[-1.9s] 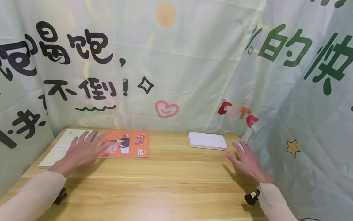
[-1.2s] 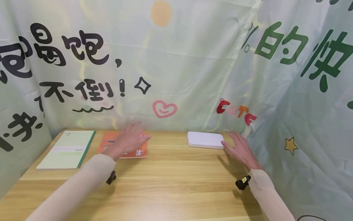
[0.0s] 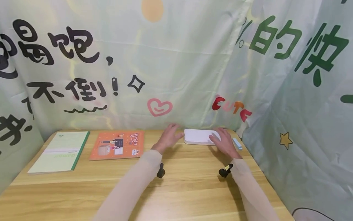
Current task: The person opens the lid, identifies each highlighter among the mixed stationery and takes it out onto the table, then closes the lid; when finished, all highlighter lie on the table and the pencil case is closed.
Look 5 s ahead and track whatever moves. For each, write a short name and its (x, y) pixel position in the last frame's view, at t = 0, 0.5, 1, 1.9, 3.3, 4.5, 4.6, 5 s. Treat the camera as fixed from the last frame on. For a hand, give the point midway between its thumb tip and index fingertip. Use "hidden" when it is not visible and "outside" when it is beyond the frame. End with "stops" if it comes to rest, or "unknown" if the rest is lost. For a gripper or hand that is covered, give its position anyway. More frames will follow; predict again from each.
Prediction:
white pencil case: (201, 137) (199, 137) (199, 137) (196, 144) (194, 152) (179, 165) (178, 167) (163, 172)
left hand: (186, 130) (193, 139) (193, 140) (186, 147) (184, 151) (167, 165) (164, 167) (149, 173)
right hand: (215, 133) (213, 135) (214, 137) (210, 144) (209, 149) (197, 162) (194, 163) (182, 169)

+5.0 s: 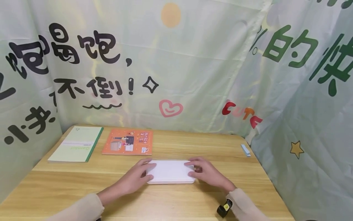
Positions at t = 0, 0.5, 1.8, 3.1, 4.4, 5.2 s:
white pencil case: (170, 171) (157, 171) (155, 174) (156, 174) (156, 172) (157, 168)
left hand: (157, 171) (143, 170) (142, 177) (142, 175) (137, 165) (141, 170)
right hand: (189, 170) (176, 170) (174, 179) (175, 170) (181, 168) (179, 162)

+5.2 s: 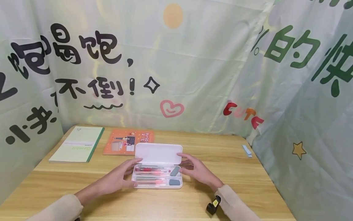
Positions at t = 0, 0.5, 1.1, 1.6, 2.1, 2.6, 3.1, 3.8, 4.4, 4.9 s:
white pencil case: (158, 169) (158, 168) (158, 168) (158, 168) (158, 168) (157, 168) (158, 168) (158, 167) (156, 168) (151, 168)
peach highlighter: (151, 173) (151, 173) (151, 173) (151, 173) (151, 173) (151, 173) (151, 173) (164, 165) (198, 155) (193, 162)
left hand: (142, 171) (143, 170) (144, 172) (142, 173) (143, 173) (143, 173) (143, 173) (142, 172) (140, 173) (135, 174)
right hand: (181, 163) (182, 163) (179, 174) (177, 169) (166, 175) (164, 175) (165, 176) (176, 166) (205, 158) (202, 164)

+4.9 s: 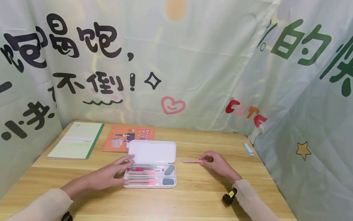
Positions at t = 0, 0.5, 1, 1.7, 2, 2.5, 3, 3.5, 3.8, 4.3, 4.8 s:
peach highlighter: (143, 181) (143, 181) (143, 181) (143, 181) (143, 181) (144, 184) (142, 182) (158, 173) (185, 160) (202, 165) (198, 172)
right hand: (203, 163) (203, 164) (202, 163) (161, 179) (157, 183) (158, 185) (154, 183) (172, 170) (195, 160) (215, 167) (209, 172)

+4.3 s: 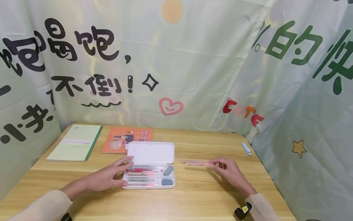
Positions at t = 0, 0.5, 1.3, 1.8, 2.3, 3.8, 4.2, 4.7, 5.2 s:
peach highlighter: (199, 164) (195, 170) stops
peach highlighter: (142, 174) (142, 174) (142, 174) (142, 174) (142, 174) (184, 166) (195, 175) (196, 179) (196, 179)
right hand: (213, 166) (207, 172) (199, 168) (163, 172) (154, 176) (196, 170) (205, 178) (207, 182) (207, 182)

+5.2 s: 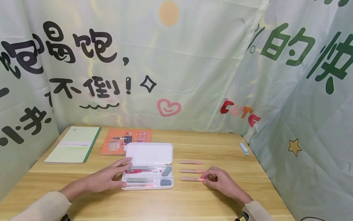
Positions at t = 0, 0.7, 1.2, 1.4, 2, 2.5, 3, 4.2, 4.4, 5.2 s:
peach highlighter: (141, 185) (141, 185) (141, 185) (141, 185) (141, 185) (141, 185) (141, 185) (211, 156) (218, 158) (222, 161)
right hand: (205, 182) (205, 174) (180, 166) (166, 171) (152, 185) (151, 188) (152, 187) (222, 154) (230, 157) (232, 162)

